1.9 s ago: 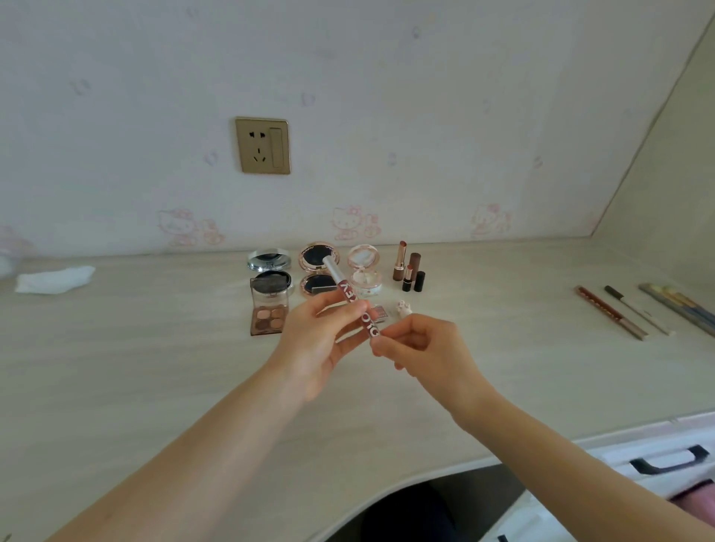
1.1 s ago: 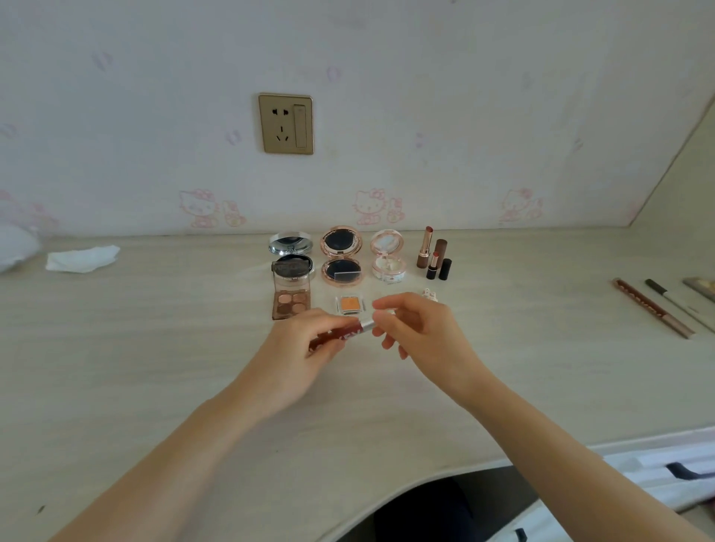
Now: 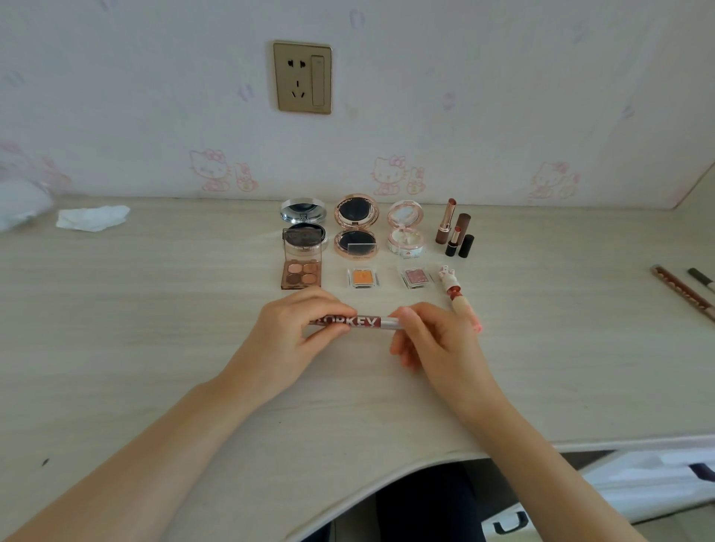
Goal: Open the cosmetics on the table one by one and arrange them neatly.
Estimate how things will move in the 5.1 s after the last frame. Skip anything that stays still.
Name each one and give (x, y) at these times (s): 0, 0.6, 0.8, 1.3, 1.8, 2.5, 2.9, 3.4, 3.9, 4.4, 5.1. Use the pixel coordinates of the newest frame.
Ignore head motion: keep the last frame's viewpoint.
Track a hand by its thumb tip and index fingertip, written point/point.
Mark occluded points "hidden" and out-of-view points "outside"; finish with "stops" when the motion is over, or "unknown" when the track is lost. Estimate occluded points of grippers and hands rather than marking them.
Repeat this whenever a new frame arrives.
red lip gloss with silver cap: (362, 322) (361, 322) (362, 321) (361, 320) (362, 319) (370, 309) (431, 311) (501, 304) (497, 314) (478, 306) (473, 308)
left hand: (346, 326)/(357, 308) (344, 326)/(354, 309) (348, 326)/(356, 308) (347, 326)/(354, 309) (345, 324)/(351, 308) (342, 319)/(355, 301) (409, 346)/(424, 319) (528, 350)/(514, 320) (535, 378)/(515, 337) (517, 362)/(506, 346) (506, 355)/(497, 341)
right hand: (398, 310)/(388, 326) (397, 322)/(386, 316) (392, 317)/(391, 299) (405, 309)/(391, 308) (395, 311)/(388, 318) (424, 304)/(424, 287) (483, 271)/(494, 258) (517, 253)/(517, 247) (493, 261)/(490, 257) (462, 262)/(461, 258) (455, 272)/(455, 265)

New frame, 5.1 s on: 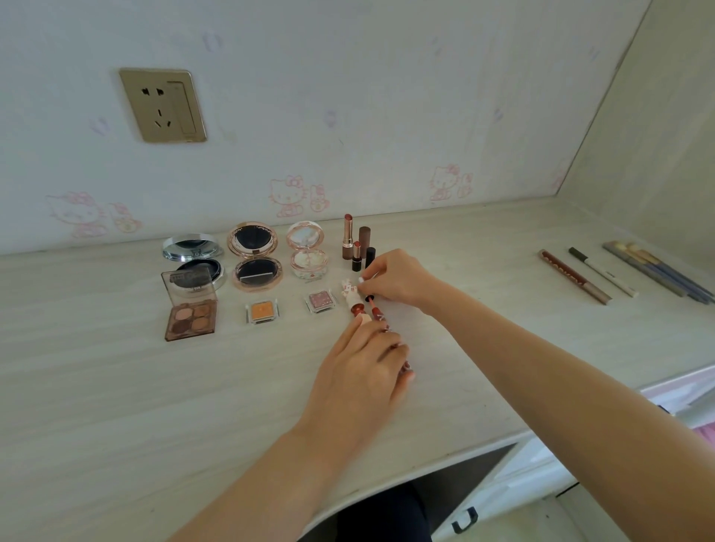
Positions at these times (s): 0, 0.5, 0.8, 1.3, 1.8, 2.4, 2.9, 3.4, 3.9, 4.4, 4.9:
brown lip gloss with rose-gold cap: (574, 276) (574, 276) (574, 276) (574, 276) (574, 276) (580, 281) (572, 286) (529, 283) (425, 288) (297, 320) (269, 348)
left hand: (408, 368)/(402, 354) (411, 371)/(409, 359) (408, 371)/(407, 358) (412, 373)/(410, 356) (466, 309)/(459, 292) (564, 274)/(564, 250) (548, 275)/(562, 267) (508, 275)/(513, 273) (416, 299)/(425, 284) (277, 336)/(282, 319) (259, 372)/(253, 356)
right hand: (360, 288)/(360, 281) (360, 283)/(362, 276) (357, 280)/(361, 278) (403, 286)/(396, 282) (517, 317)/(508, 300) (597, 289)/(601, 281) (596, 289)/(596, 293) (572, 289)/(561, 293) (473, 275)/(460, 284) (332, 307)/(328, 316) (293, 335)/(288, 331)

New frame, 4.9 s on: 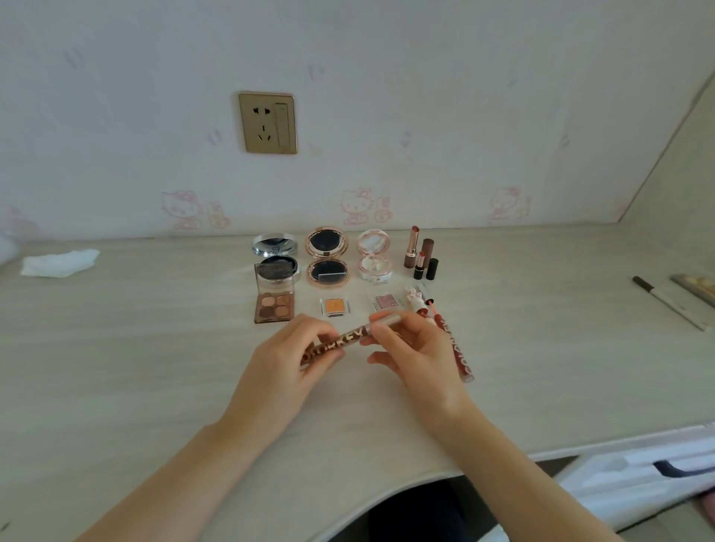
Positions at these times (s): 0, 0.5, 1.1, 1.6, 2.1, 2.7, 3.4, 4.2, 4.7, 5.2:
brown lip gloss with rose-gold cap: (350, 338) (346, 341) (344, 343) (344, 341) (346, 344) (345, 343) (348, 332) (472, 325) (509, 323) (479, 325)
left hand: (342, 356)/(339, 341) (331, 350)/(335, 343) (331, 353)/(331, 342) (331, 351)/(332, 339) (331, 357)/(332, 342) (327, 351)/(328, 338) (318, 346)/(327, 327) (460, 372)/(464, 351) (542, 398)/(525, 342) (513, 381)/(498, 343)
right hand: (374, 327)/(369, 324) (372, 341)/(367, 327) (367, 344)/(368, 322) (376, 338)/(366, 331) (372, 342)/(367, 333) (370, 349)/(366, 334) (381, 335)/(381, 317) (498, 280)/(493, 270) (500, 272)/(492, 268) (454, 277)/(451, 277)

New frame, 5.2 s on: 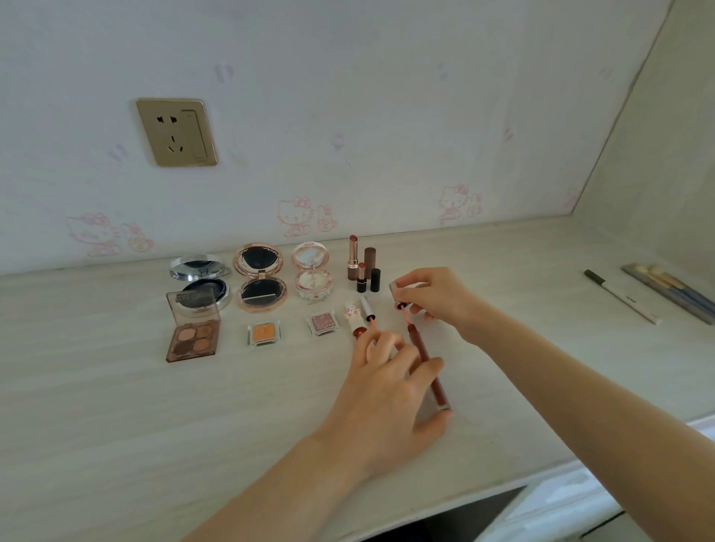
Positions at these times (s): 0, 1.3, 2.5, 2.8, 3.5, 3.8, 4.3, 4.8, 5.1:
brown lip gloss with rose-gold cap: (419, 342) (397, 338) (396, 344) stops
white eyeliner pen: (624, 298) (624, 298) (624, 298) (624, 298) (622, 297) (615, 304) (565, 319) (413, 347) (302, 354)
dark gray eyeliner cap: (594, 277) (594, 277) (594, 277) (594, 277) (599, 282) (584, 287) (522, 300) (367, 325) (266, 329)
left hand: (452, 406)/(438, 361) (434, 400)/(423, 378) (520, 346)/(522, 346) (587, 320)/(590, 324) (582, 277)/(605, 268) (575, 278)/(584, 280) (517, 298)/(525, 300) (363, 332)/(374, 326) (256, 334)/(268, 312)
right hand: (393, 290)/(391, 289) (374, 302)/(377, 296) (573, 365)/(560, 344) (650, 346)/(641, 328) (654, 306)/(647, 311) (653, 308)/(640, 309) (598, 332)/(586, 325) (447, 352)/(431, 343) (342, 371)/(329, 359)

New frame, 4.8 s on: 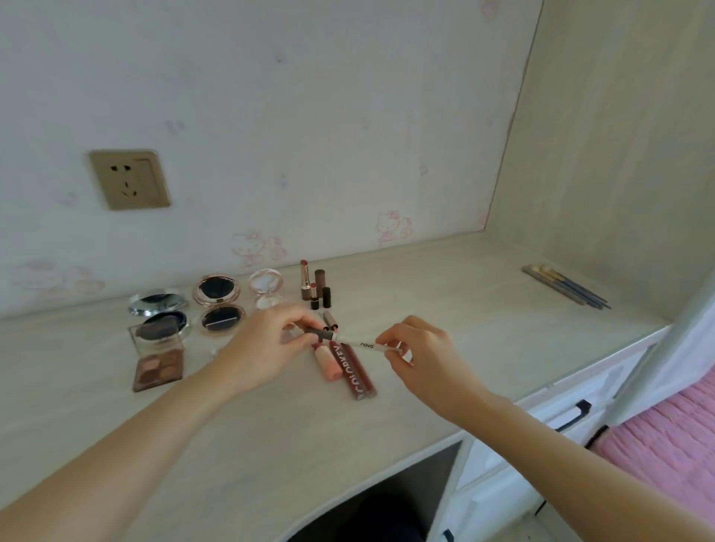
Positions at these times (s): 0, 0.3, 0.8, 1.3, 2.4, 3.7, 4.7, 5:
white eyeliner pen: (360, 344) (270, 360) (226, 369) (218, 362) (237, 394) (236, 355) (378, 334) (381, 337)
dark gray eyeliner cap: (321, 333) (231, 346) (193, 334) (240, 343) (252, 389) (309, 352) (412, 347) (408, 348)
left hand: (317, 338)/(326, 331) (223, 349)/(233, 329) (210, 360)/(213, 350) (217, 361)/(223, 347) (247, 390)/(216, 410) (219, 375)/(236, 335) (415, 366)/(390, 337) (418, 360)/(395, 342)
right hand: (387, 345)/(374, 340) (302, 372)/(291, 364) (237, 398)/(235, 385) (243, 373)/(242, 354) (261, 384)/(259, 376) (313, 363)/(306, 337) (415, 355)/(415, 352) (416, 363)/(410, 352)

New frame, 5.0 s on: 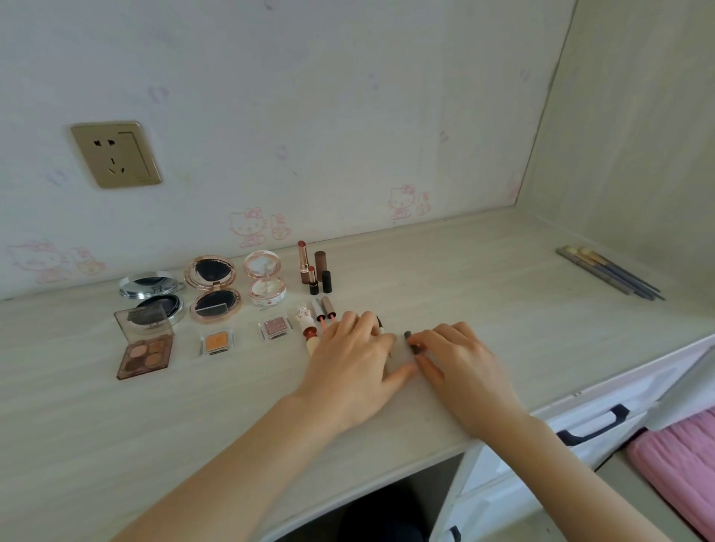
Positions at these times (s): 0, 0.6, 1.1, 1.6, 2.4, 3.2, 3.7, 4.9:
white eyeliner pen: (381, 329) (365, 328) (345, 315) (348, 320) (353, 328) stops
dark gray eyeliner cap: (412, 341) (389, 334) (360, 326) stops
slim gray eyebrow pencil: (593, 272) (593, 272) (593, 272) (593, 272) (593, 272) (595, 274) (577, 285) (373, 327)
left hand: (418, 359)/(395, 336) (389, 360)/(384, 344) (366, 341)/(363, 329) (371, 328)/(372, 308) (533, 277)/(538, 270) (555, 260)/(582, 249) (548, 267)/(550, 268) (332, 339)/(341, 322)
right hand: (419, 359)/(414, 346) (400, 337)/(396, 337) (370, 329)/(366, 332) (393, 328)/(388, 311) (594, 292)/(584, 281) (618, 281)/(611, 275) (613, 285)/(608, 290) (424, 322)/(415, 322)

